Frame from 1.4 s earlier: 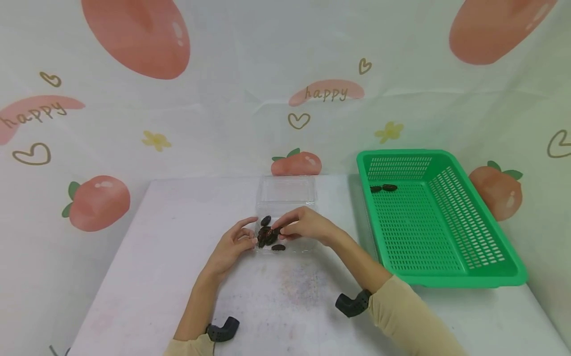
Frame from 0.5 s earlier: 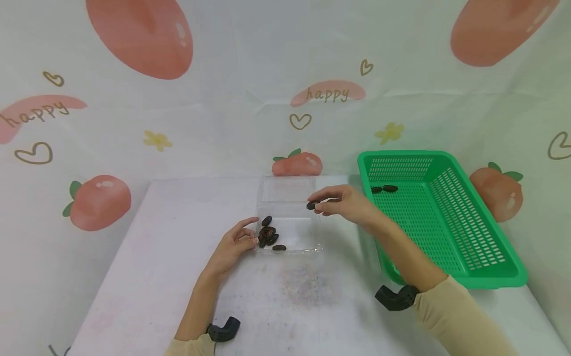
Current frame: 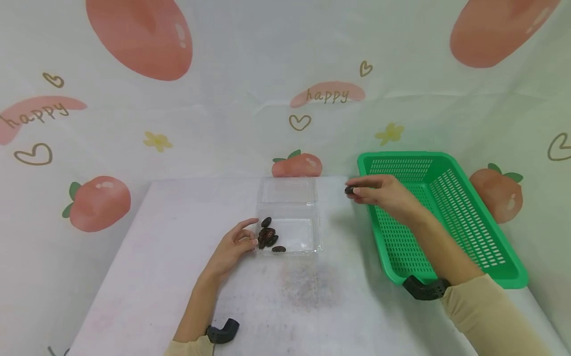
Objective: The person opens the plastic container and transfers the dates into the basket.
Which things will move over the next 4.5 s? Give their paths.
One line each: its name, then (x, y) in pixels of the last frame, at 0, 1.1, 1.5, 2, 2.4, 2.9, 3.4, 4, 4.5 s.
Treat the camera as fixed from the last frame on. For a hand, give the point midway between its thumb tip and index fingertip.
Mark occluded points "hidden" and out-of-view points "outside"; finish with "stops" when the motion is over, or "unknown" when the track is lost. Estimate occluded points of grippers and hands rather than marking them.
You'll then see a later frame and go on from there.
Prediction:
dark brown date: (351, 190) (398, 177) (404, 179) (406, 185) (403, 190) stops
right hand: (350, 189) (399, 175) (406, 179) (408, 185) (406, 188) (404, 184) (397, 170) (371, 172) (345, 186)

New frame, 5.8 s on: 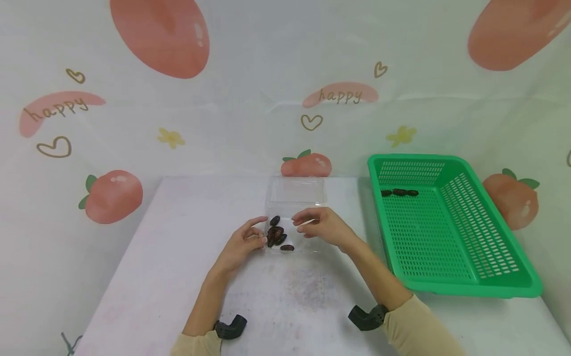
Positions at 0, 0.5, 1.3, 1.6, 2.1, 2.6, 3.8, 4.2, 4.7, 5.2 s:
dark brown date: (287, 247) (287, 247) (283, 247) (280, 246) (281, 240) (288, 226) (342, 193) (361, 187) (384, 180) (392, 185)
right hand: (293, 226) (286, 238) (280, 249) (278, 248) (278, 239) (287, 226) (342, 193) (361, 186) (385, 179) (395, 185)

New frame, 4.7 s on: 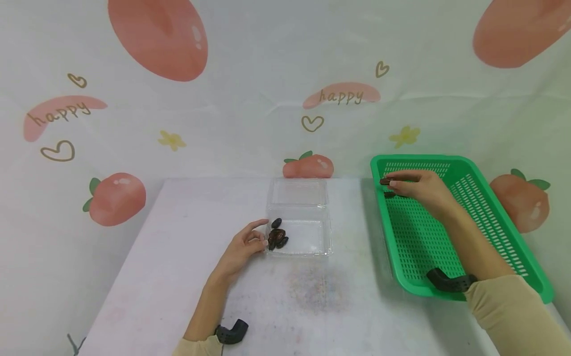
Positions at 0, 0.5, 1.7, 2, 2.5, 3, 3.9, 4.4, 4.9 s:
dark brown date: (386, 182) (395, 187) (392, 203) stops
right hand: (387, 180) (398, 187) (391, 204) (391, 205) (397, 196) (399, 189) (363, 190) (332, 195) (303, 203)

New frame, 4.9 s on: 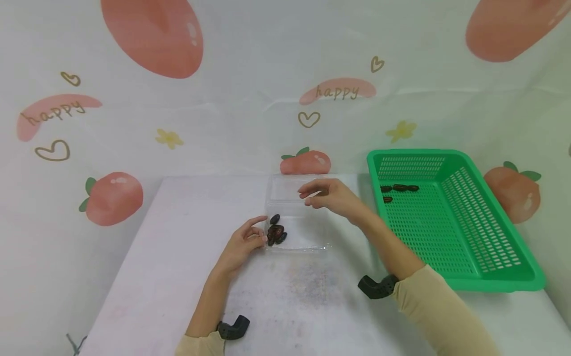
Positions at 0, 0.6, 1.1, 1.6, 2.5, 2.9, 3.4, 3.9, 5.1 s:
reddish brown date: (278, 230) (278, 230) (278, 230) (279, 230) (282, 227) (287, 214) (311, 196) (342, 183) (393, 175)
right hand: (302, 198) (285, 217) (282, 222) (277, 232) (279, 227) (285, 214) (311, 196) (342, 183) (394, 175)

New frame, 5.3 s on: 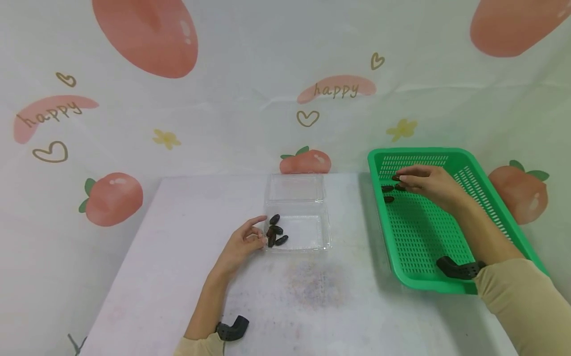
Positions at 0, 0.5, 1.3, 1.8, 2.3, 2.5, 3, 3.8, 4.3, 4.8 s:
reddish brown date: (397, 178) (403, 183) (402, 194) (402, 198) stops
right hand: (399, 176) (406, 183) (407, 194) (405, 196) (409, 192) (409, 187) (396, 178) (352, 188) (321, 202) (297, 220)

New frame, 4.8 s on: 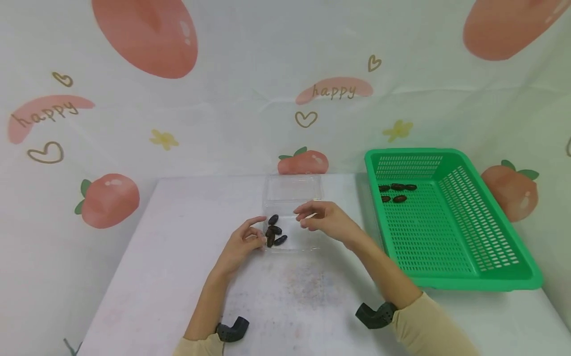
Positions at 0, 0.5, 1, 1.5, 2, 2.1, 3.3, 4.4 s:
dark brown date: (280, 240) (280, 240) (280, 240) (280, 241) (277, 241) (276, 241) (309, 210) (379, 179)
right hand: (296, 219) (285, 230) (280, 234) (280, 243) (275, 243) (275, 241) (308, 211) (381, 176)

